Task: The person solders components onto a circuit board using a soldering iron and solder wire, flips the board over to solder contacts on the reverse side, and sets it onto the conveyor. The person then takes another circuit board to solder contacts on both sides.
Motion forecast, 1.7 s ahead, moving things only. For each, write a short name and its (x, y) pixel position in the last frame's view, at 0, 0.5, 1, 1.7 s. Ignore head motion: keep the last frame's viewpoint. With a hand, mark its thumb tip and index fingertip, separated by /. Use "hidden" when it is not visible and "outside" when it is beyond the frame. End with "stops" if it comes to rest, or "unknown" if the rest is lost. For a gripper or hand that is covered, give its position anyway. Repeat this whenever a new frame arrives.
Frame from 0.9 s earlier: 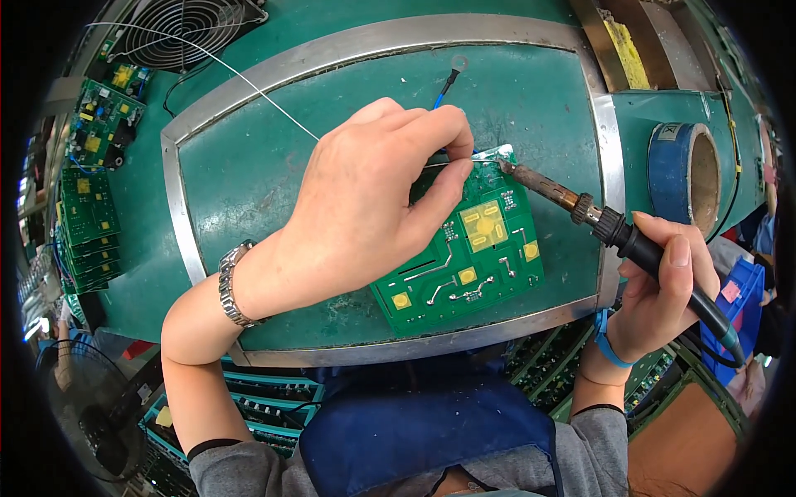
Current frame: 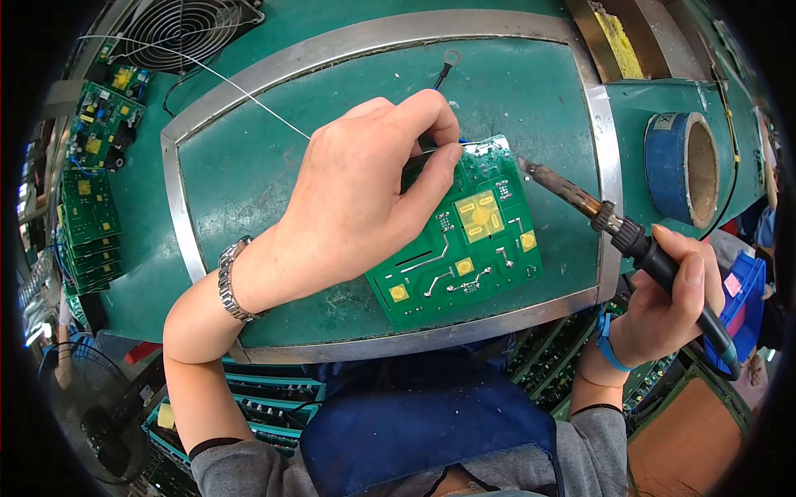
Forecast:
green circuit board with blue lead: (456, 239) (456, 239) (456, 239) (439, 250)
soldering iron: (641, 248) (706, 269) (662, 266) (584, 243)
solder wire: (274, 113) (255, 107) (183, 163) (203, 191)
left hand: (442, 151)/(441, 140) (435, 133)/(428, 131) (338, 159)/(337, 154) (352, 238)/(344, 212)
right hand: (699, 260)/(656, 228) (715, 289)/(714, 266) (664, 320)/(671, 253) (526, 270)/(565, 236)

